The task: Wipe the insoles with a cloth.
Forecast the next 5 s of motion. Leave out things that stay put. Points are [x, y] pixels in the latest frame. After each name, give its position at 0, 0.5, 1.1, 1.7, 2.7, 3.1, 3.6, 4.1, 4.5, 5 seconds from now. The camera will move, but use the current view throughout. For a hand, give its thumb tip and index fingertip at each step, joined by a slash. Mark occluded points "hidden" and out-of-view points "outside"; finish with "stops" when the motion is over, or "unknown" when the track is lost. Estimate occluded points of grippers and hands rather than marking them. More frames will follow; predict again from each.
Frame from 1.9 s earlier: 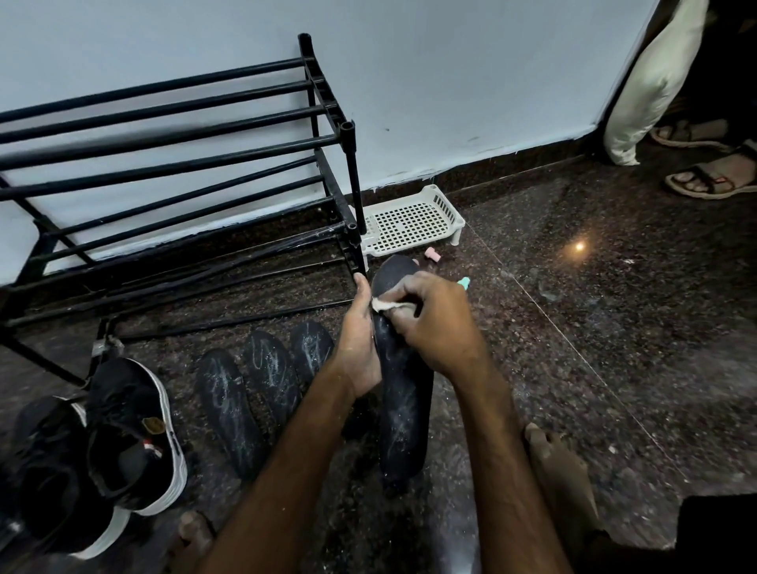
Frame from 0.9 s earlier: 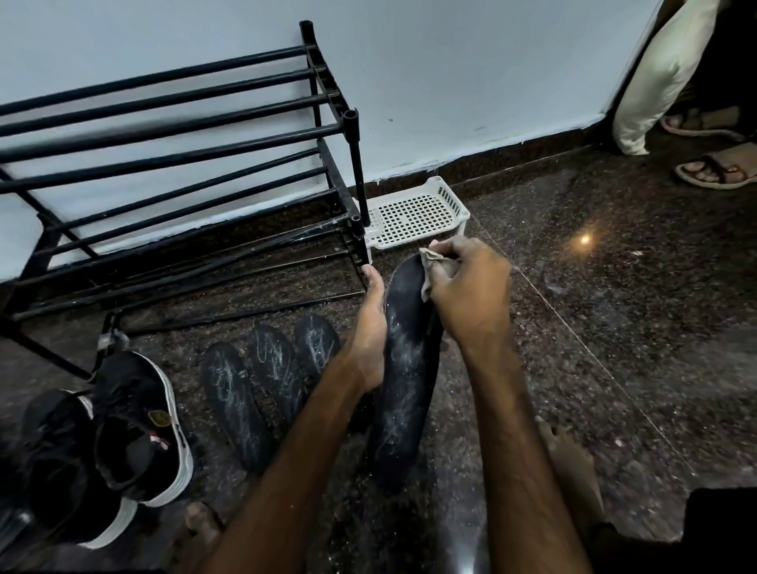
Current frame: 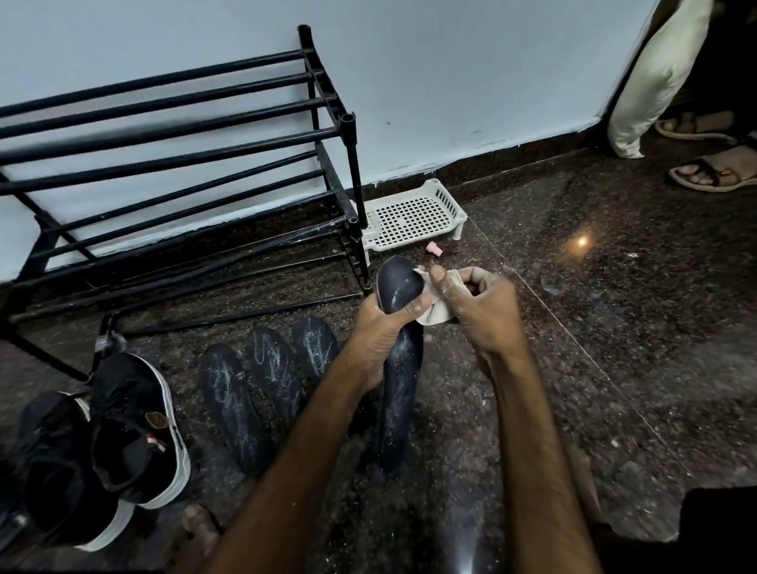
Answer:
small white cloth: [438, 302] [413, 292] [427, 304] [455, 304] [434, 269] [389, 322] [381, 309] [394, 301] [390, 298] [409, 282]
left hand: [432, 301]/[427, 291] [407, 293]/[406, 285] [403, 283]/[422, 290] [357, 275]/[420, 290] [348, 276]/[409, 289] [349, 276]/[417, 282] [345, 273]/[414, 279] [347, 267]/[416, 278] [351, 267]/[414, 275] [365, 266]/[430, 278]
right hand: [430, 273]/[439, 284] [444, 280]/[448, 277] [431, 299]/[442, 276] [446, 300]/[456, 294] [439, 275]/[438, 257] [387, 323]/[385, 316] [389, 316]/[381, 305] [403, 303]/[392, 293] [395, 299]/[384, 289] [418, 286]/[409, 276]

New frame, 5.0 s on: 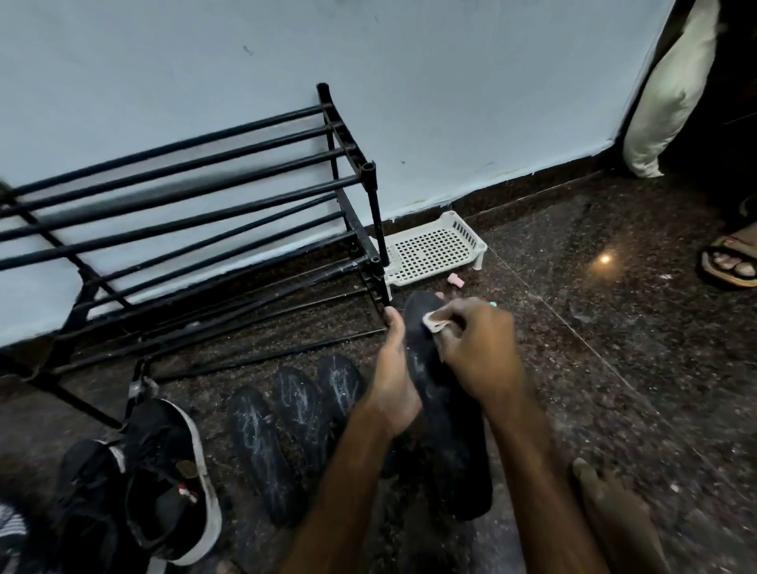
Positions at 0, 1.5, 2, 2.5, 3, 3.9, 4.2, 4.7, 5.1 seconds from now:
black insole: [442, 396] [433, 402] [427, 398] [436, 398] [434, 400] [418, 391] [416, 389] [408, 380] [409, 384]
small white cloth: [435, 322] [420, 344] [423, 340] [437, 302] [425, 297] [419, 351] [430, 341] [421, 332] [400, 339]
left hand: [390, 308]/[457, 317] [385, 309]/[443, 320] [389, 311]/[444, 326] [397, 313]/[448, 324] [393, 314]/[440, 325] [359, 308]/[418, 311] [356, 304]/[416, 306] [368, 307]/[437, 315] [368, 314]/[433, 313]
right hand: [444, 326]/[434, 316] [422, 340]/[413, 333] [433, 347]/[422, 336] [439, 308]/[436, 293] [434, 302]/[427, 281] [423, 352]/[415, 346] [428, 343]/[425, 337] [425, 342]/[426, 321] [402, 349]/[399, 341]

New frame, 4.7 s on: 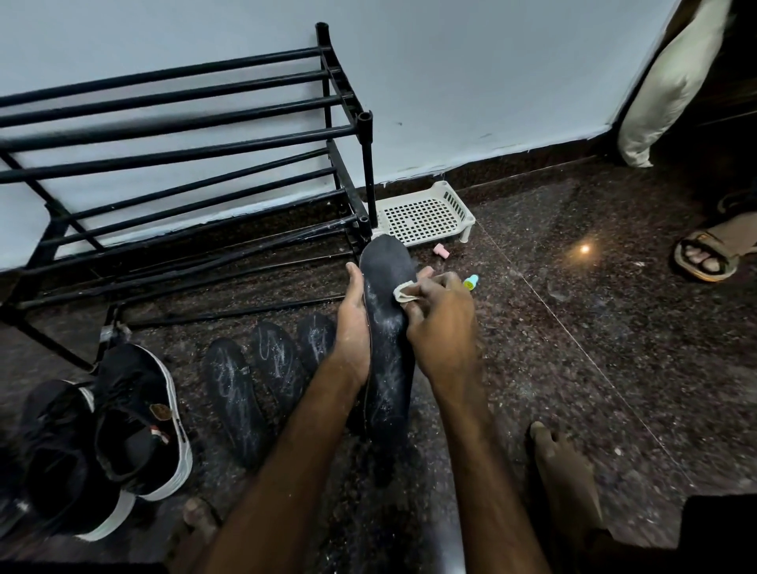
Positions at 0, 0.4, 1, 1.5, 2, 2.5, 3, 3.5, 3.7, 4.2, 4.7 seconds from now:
black insole: [389, 337] [389, 341] [392, 341] [386, 328] [384, 324] [384, 321] [388, 328] [379, 323] [387, 316] [378, 311] [375, 315]
small white cloth: [406, 292] [385, 296] [396, 304] [406, 272] [431, 302] [381, 337] [390, 310] [374, 289] [404, 290] [390, 312] [375, 288]
left hand: [355, 262]/[423, 277] [354, 269]/[419, 275] [352, 273]/[422, 277] [345, 262]/[411, 267] [345, 263]/[401, 262] [344, 266]/[400, 262] [359, 265]/[415, 261] [357, 262]/[406, 262] [347, 260]/[398, 255] [334, 254]/[398, 252] [338, 258]/[401, 263]
right hand: [409, 302]/[412, 282] [385, 307]/[383, 299] [396, 296]/[394, 289] [405, 270]/[402, 257] [425, 292]/[436, 288] [376, 339]/[372, 332] [391, 311]/[387, 304] [380, 292]/[374, 283] [409, 296]/[404, 282] [392, 311]/[389, 302] [375, 287]/[374, 281]

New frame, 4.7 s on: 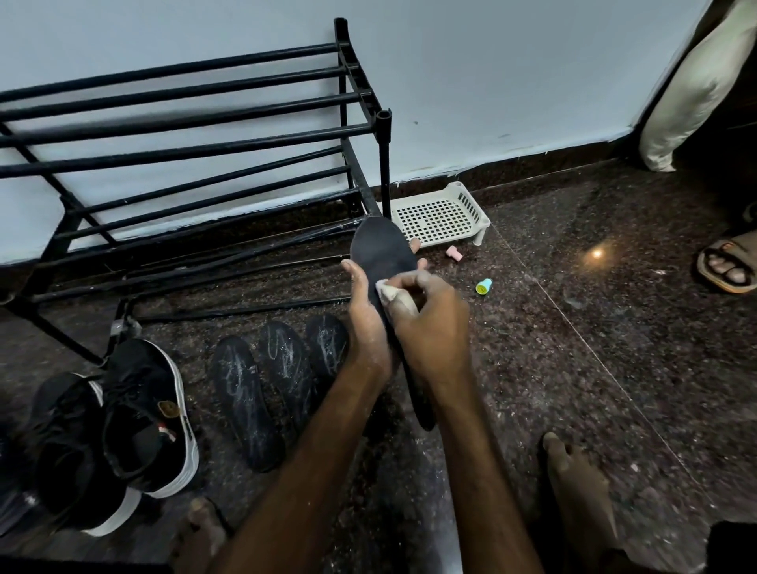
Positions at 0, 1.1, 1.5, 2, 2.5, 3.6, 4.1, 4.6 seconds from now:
black insole: [388, 320] [400, 312] [392, 314] [396, 326] [405, 301] [397, 281] [401, 284] [389, 271]
small white cloth: [389, 292] [450, 311] [407, 306] [438, 325] [452, 318] [461, 354] [414, 339] [412, 313]
left hand: [352, 260]/[416, 267] [346, 259]/[397, 265] [347, 264]/[401, 272] [331, 265]/[398, 263] [362, 282]/[427, 285] [368, 276]/[420, 266] [365, 277]/[432, 265] [357, 268]/[424, 256]
right hand: [390, 292]/[389, 285] [457, 317]/[455, 303] [412, 310]/[409, 297] [431, 333]/[426, 325] [438, 320]/[446, 306] [465, 357]/[454, 347] [406, 338]/[404, 328] [408, 315]/[409, 308]

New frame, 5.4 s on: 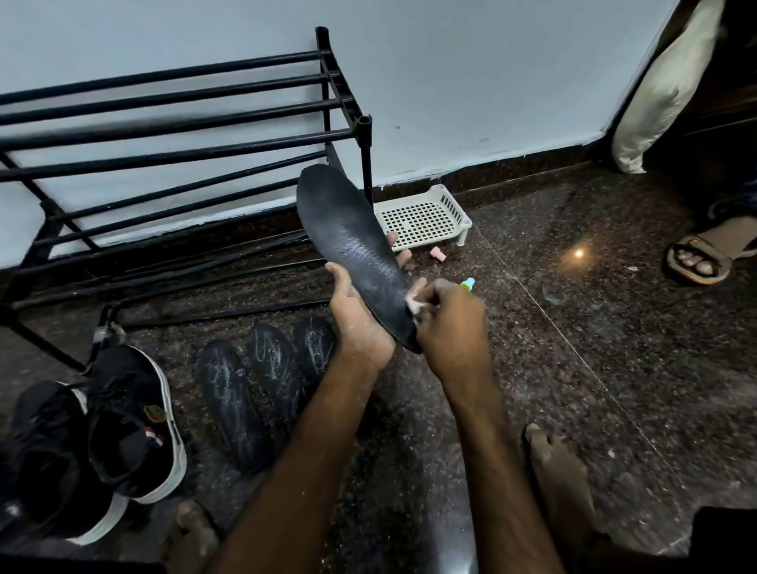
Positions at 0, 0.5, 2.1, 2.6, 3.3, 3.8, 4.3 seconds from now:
black insole: [362, 257] [371, 267] [373, 322] [372, 319] [380, 315] [368, 308] [366, 302]
small white cloth: [415, 304] [451, 318] [417, 381] [433, 366] [413, 299] [410, 380] [382, 344]
left hand: [333, 262]/[392, 246] [340, 262]/[390, 252] [339, 305]/[391, 308] [337, 301]/[387, 304] [338, 296]/[396, 298] [335, 295]/[387, 291] [339, 294]/[390, 289]
right hand: [421, 310]/[414, 303] [445, 286]/[463, 312] [422, 373]/[431, 380] [433, 348]/[441, 322] [414, 299]/[419, 294] [407, 381]/[398, 374] [383, 350]/[372, 340]

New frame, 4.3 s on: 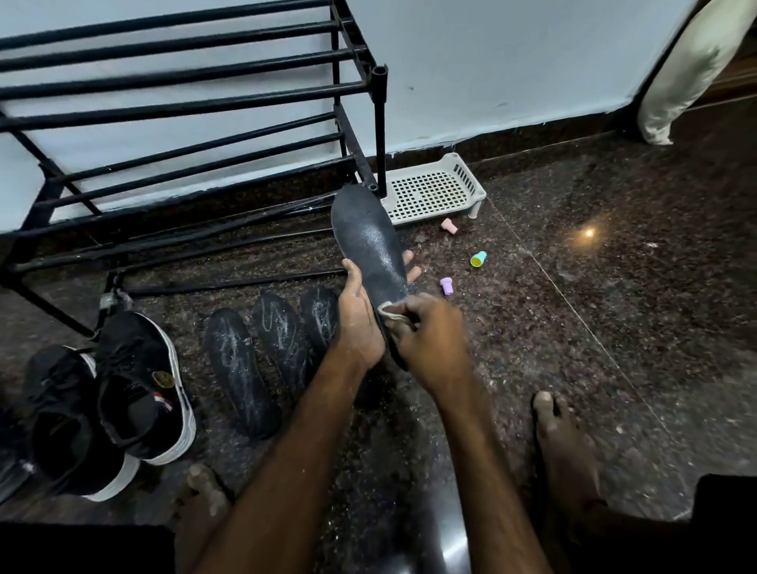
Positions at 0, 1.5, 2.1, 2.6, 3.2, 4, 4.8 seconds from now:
black insole: [377, 271] [360, 256] [360, 259] [364, 270] [380, 267] [384, 270] [402, 280]
small white cloth: [393, 314] [411, 299] [430, 305] [428, 301] [427, 305] [445, 311] [457, 281]
left hand: [349, 262]/[402, 258] [326, 252]/[383, 239] [331, 248]/[382, 246] [337, 251]/[387, 253] [359, 256]/[409, 262] [356, 256]/[401, 259] [405, 272]/[416, 266]
right hand: [394, 320]/[382, 310] [410, 293]/[409, 286] [423, 302]/[423, 291] [424, 292]/[431, 285] [421, 297]/[422, 289] [457, 301]/[457, 291] [437, 279]/[444, 267]

